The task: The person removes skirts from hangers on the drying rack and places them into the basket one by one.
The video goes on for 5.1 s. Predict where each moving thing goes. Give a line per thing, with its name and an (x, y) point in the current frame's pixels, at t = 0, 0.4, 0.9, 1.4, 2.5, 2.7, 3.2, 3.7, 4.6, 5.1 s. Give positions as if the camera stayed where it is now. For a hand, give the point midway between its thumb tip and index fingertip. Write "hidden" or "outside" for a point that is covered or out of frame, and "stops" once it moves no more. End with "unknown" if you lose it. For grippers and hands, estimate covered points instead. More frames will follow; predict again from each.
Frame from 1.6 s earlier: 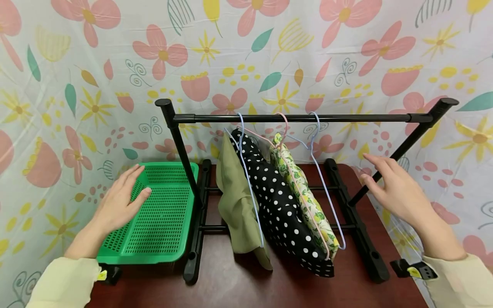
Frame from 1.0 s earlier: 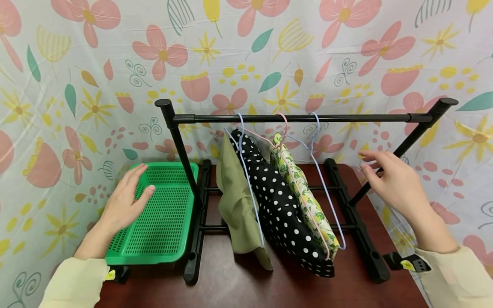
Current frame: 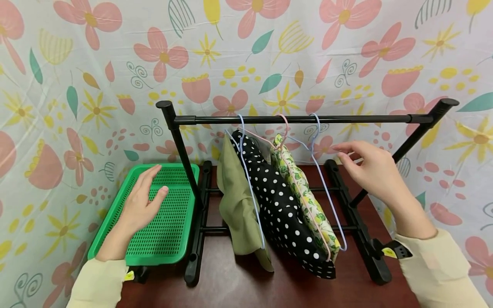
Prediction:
left hand: (172, 176) (171, 176) (178, 178) (184, 178) (196, 179) (198, 181) (204, 183) (208, 188) (216, 196) (219, 201)
right hand: (345, 152) (333, 150) (314, 150) (298, 150) (265, 151) (260, 152) (251, 152) (248, 152) (250, 154) (246, 152)

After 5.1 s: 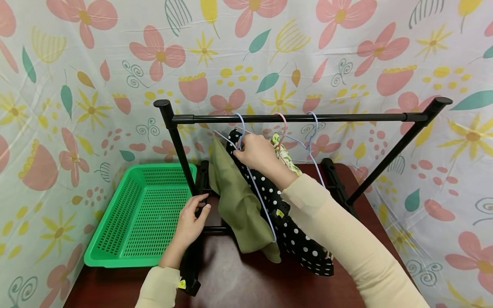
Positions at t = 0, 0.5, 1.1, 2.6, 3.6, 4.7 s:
light blue wire hanger: (250, 174) (252, 173) (254, 170) (262, 165) (266, 164) (269, 167)
left hand: (218, 200) (221, 204) (222, 205) (226, 197) (233, 197) (220, 199)
right hand: (245, 151) (246, 151) (249, 149) (255, 145) (258, 142) (266, 141)

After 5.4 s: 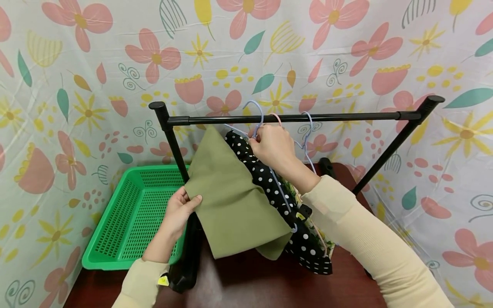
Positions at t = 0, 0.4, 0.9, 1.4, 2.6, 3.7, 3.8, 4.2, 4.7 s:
olive green skirt: (232, 199) (228, 201) (218, 196) (211, 193) (194, 188) (181, 183) (181, 183) (177, 182) (169, 182)
left hand: (208, 191) (200, 189) (186, 189) (174, 188) (142, 181) (108, 170) (107, 170) (102, 167) (89, 159)

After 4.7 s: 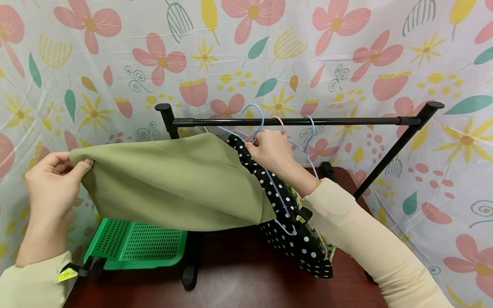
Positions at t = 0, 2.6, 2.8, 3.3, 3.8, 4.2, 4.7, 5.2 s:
olive green skirt: (173, 182) (131, 196) (131, 199) (141, 208) (144, 210) (149, 214) (156, 217) (159, 218)
light blue wire hanger: (264, 171) (267, 166) (269, 166) (279, 166) (288, 167) (297, 167) (307, 165) (314, 158)
left hand: (96, 158) (71, 144) (78, 148) (107, 170) (113, 183) (128, 196) (146, 213) (157, 218)
right hand: (261, 148) (263, 143) (263, 141) (278, 145) (290, 146) (299, 146) (319, 149) (332, 147)

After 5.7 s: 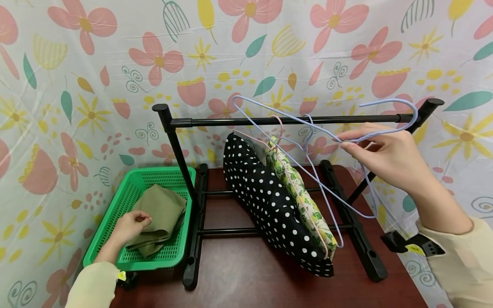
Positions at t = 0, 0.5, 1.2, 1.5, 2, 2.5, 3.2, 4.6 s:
light blue wire hanger: (324, 152) (332, 149) (340, 142) (346, 142) (354, 144) (356, 151) (357, 165) (369, 187)
left hand: (159, 220) (161, 213) (165, 211) (167, 212) (171, 209) (172, 206) (174, 207) (181, 207)
right hand: (350, 144) (361, 146) (378, 144) (386, 148) (394, 154) (395, 160) (394, 174) (399, 194)

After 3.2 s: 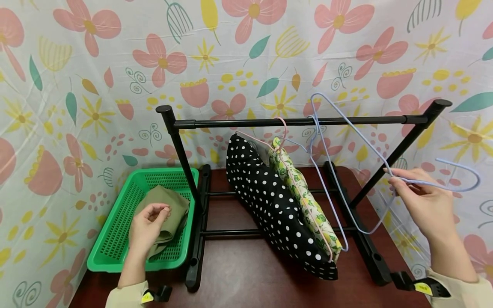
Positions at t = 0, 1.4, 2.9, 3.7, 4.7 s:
light blue wire hanger: (362, 167) (374, 189) (368, 184) (355, 172) (344, 167)
left hand: (177, 208) (184, 208) (188, 211) (190, 211) (200, 212)
right hand: (400, 177) (406, 197) (381, 175) (363, 158) (355, 152)

